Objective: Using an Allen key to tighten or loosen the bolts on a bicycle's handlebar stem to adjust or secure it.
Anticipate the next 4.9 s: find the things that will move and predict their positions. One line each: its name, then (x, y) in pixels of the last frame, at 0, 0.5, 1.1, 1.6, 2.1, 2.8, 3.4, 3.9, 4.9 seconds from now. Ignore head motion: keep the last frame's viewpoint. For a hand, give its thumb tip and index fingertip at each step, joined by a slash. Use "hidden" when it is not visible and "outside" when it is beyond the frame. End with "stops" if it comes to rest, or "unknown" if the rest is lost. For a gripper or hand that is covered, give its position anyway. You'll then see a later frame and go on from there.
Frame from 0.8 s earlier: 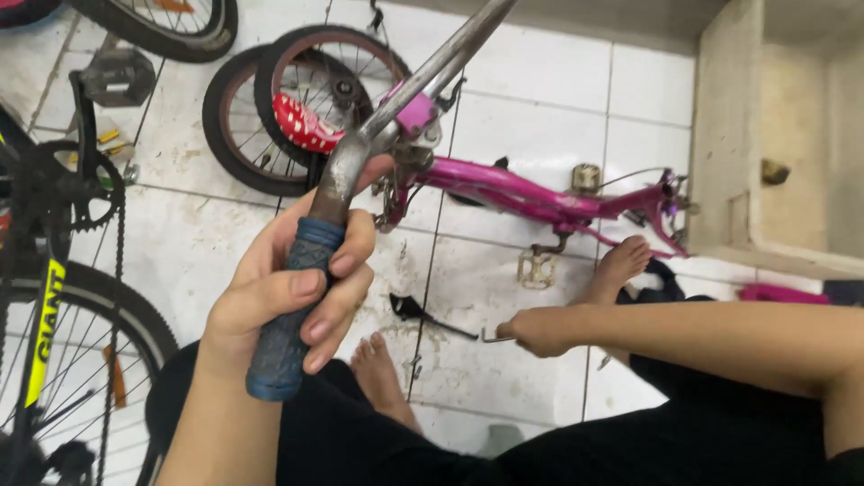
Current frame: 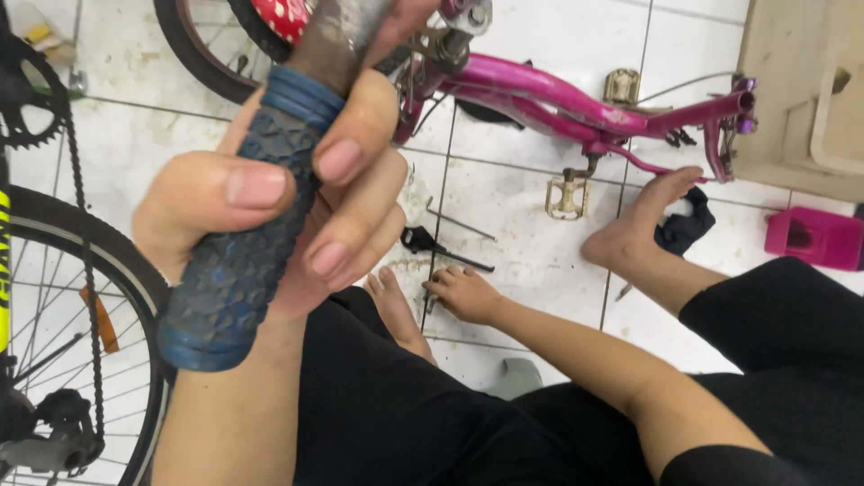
metal handlebar with blue grips: (337, 34) (333, 21) outside outside outside outside outside outside outside
left hand: (264, 182)/(400, 24) (250, 173)/(414, 7) (322, 212)/(438, 52) (356, 239)/(445, 65) (385, 233)/(465, 65) (376, 219)/(457, 55) (299, 192)/(415, 31) (288, 227)/(403, 31) (146, 187)/outside
right hand: (441, 301)/(428, 284) (449, 296)/(448, 292) (525, 74)/(505, 71) outside outside outside (530, 82)/(527, 95) (559, 98)/(538, 100) (478, 263)/(475, 248)

